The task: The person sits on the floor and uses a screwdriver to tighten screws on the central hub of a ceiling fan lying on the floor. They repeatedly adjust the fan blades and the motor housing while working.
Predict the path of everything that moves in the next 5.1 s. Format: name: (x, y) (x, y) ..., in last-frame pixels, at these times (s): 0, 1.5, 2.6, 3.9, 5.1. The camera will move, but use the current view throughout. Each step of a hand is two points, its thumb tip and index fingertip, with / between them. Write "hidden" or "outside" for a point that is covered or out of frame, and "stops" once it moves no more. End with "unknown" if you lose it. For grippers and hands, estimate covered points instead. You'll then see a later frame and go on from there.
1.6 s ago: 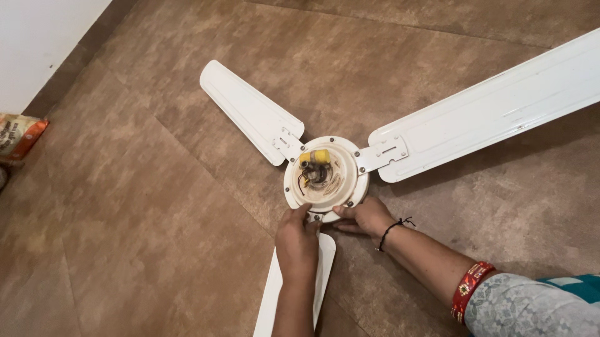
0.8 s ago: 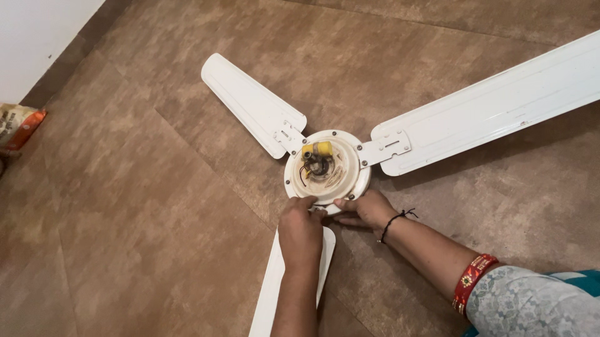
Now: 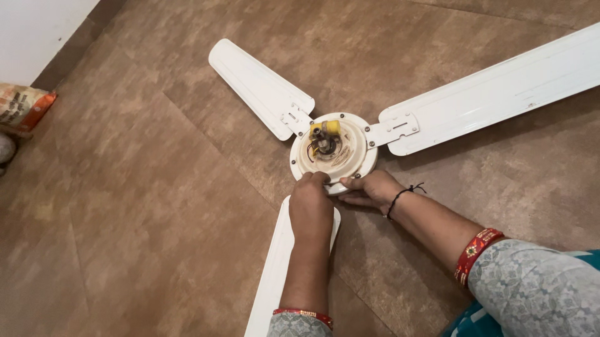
left hand: (322, 191)/(325, 182) (324, 190)/(320, 189) (323, 188)/(317, 185) (279, 231)/(275, 231) (266, 223)/(264, 218)
right hand: (344, 180)/(340, 181) (342, 183)/(340, 184) (343, 181)/(341, 182) (342, 183)/(341, 183) (322, 189)/(318, 180)

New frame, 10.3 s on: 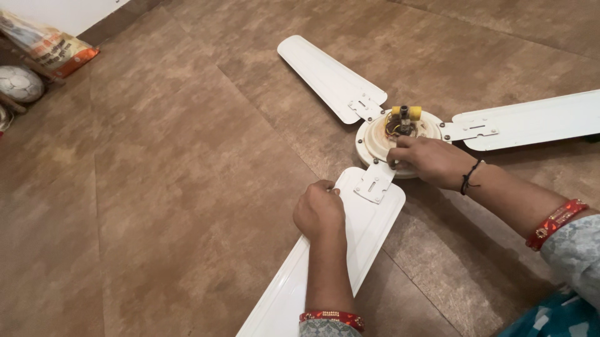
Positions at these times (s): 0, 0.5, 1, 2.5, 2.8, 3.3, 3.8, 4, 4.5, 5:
right hand: (403, 166)/(393, 163) (393, 174)/(393, 167) (401, 170)/(396, 168) (406, 158)/(387, 156) (404, 158)/(390, 159) (392, 169)/(393, 159) (399, 161)/(389, 158) (401, 160)/(389, 158) (390, 164)/(387, 155) (396, 160)/(392, 157)

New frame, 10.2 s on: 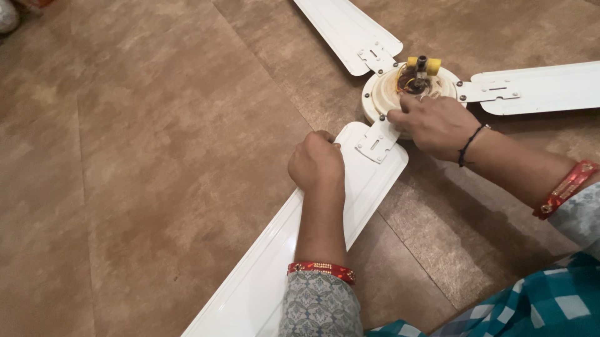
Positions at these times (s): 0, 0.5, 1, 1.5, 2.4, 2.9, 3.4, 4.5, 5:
white three-blade ceiling fan: (414, 98) (416, 93) (414, 93) (411, 93) (410, 92) (412, 91) (414, 88) (410, 86) (409, 89)
right hand: (409, 127)/(402, 121) (399, 126)/(403, 114) (394, 118)/(388, 107) (391, 119)/(380, 111) (390, 113)/(387, 109) (390, 117)/(379, 111) (376, 114)/(384, 105) (374, 112)/(381, 102) (386, 113)/(381, 108)

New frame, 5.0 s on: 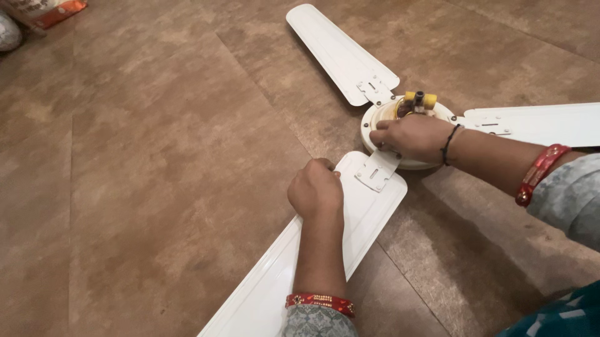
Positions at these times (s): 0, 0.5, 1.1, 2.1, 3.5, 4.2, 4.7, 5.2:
right hand: (388, 150)/(382, 144) (385, 150)/(381, 142) (387, 148)/(379, 146) (392, 147)/(375, 142) (384, 149)/(378, 144) (376, 148)/(379, 145) (380, 151)/(381, 145) (375, 151)/(381, 141)

